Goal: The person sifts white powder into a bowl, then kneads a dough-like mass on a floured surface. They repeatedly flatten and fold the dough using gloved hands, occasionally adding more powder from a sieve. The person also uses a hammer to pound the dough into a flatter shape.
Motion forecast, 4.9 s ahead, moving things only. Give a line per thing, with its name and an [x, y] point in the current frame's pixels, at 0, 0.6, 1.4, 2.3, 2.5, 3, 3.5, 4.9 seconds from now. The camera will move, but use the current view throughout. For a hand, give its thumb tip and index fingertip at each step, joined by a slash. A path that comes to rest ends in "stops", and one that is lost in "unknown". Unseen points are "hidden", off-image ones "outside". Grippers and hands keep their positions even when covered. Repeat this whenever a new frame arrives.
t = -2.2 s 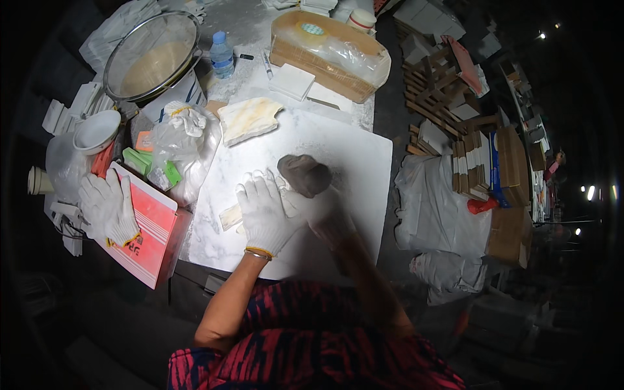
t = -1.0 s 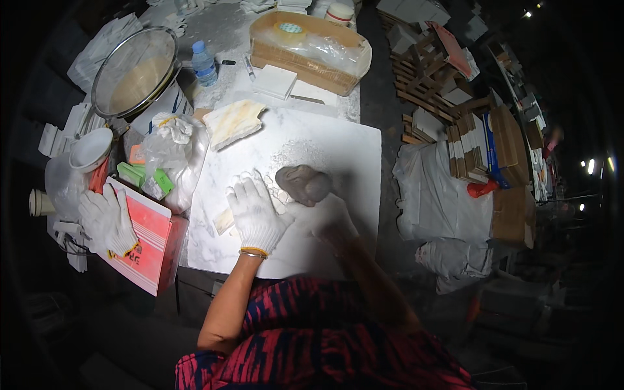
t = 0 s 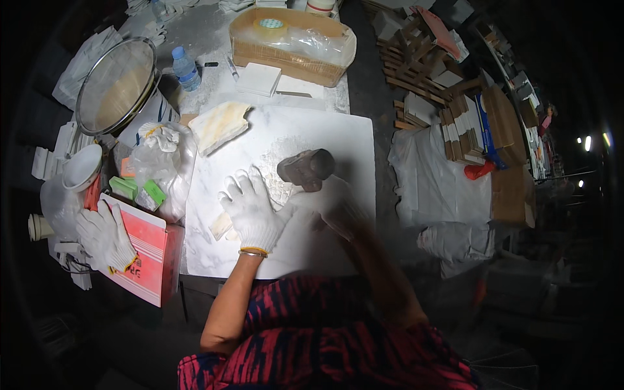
short-handled metal hammer: [307, 171] [293, 185] [280, 180] [262, 180] [262, 168] [268, 176] [275, 182] [274, 181]
left hand: [288, 204]/[249, 171] [285, 204]/[247, 171] [269, 201]/[240, 182] [270, 209]/[236, 183] [277, 207]/[240, 180] [271, 202]/[240, 178] [286, 199]/[247, 176] [275, 213]/[237, 181]
right hand: [296, 199]/[303, 195] [287, 213]/[296, 210] [273, 208]/[282, 196] [261, 202]/[270, 199] [262, 189]/[274, 185] [265, 201]/[276, 196] [277, 200]/[287, 193] [267, 205]/[278, 192]

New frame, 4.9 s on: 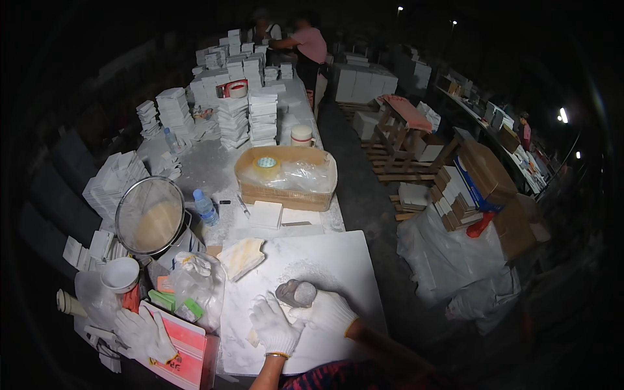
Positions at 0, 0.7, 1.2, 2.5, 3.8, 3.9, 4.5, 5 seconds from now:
short-handled metal hammer: [296, 293] [300, 294] [299, 291] [310, 283] [303, 294] [300, 300] [300, 290] [293, 282]

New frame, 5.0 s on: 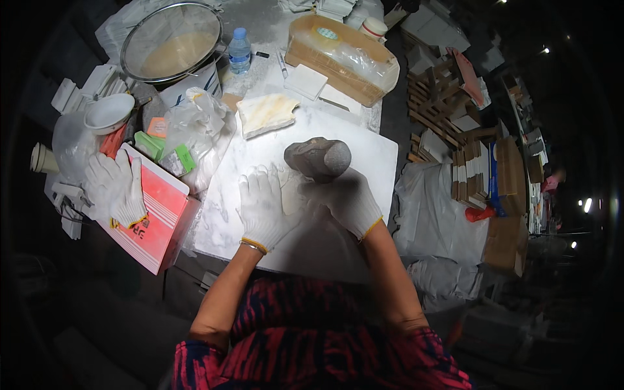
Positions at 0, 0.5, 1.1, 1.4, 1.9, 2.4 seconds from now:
short-handled metal hammer: [318, 161] [307, 168] [311, 165] [305, 162] [313, 155] [310, 163]
right hand: [304, 187]/[312, 197] [300, 191]/[308, 195] [295, 195]/[306, 196] [292, 181]/[304, 183] [298, 184]/[307, 190] [300, 185]/[308, 191]

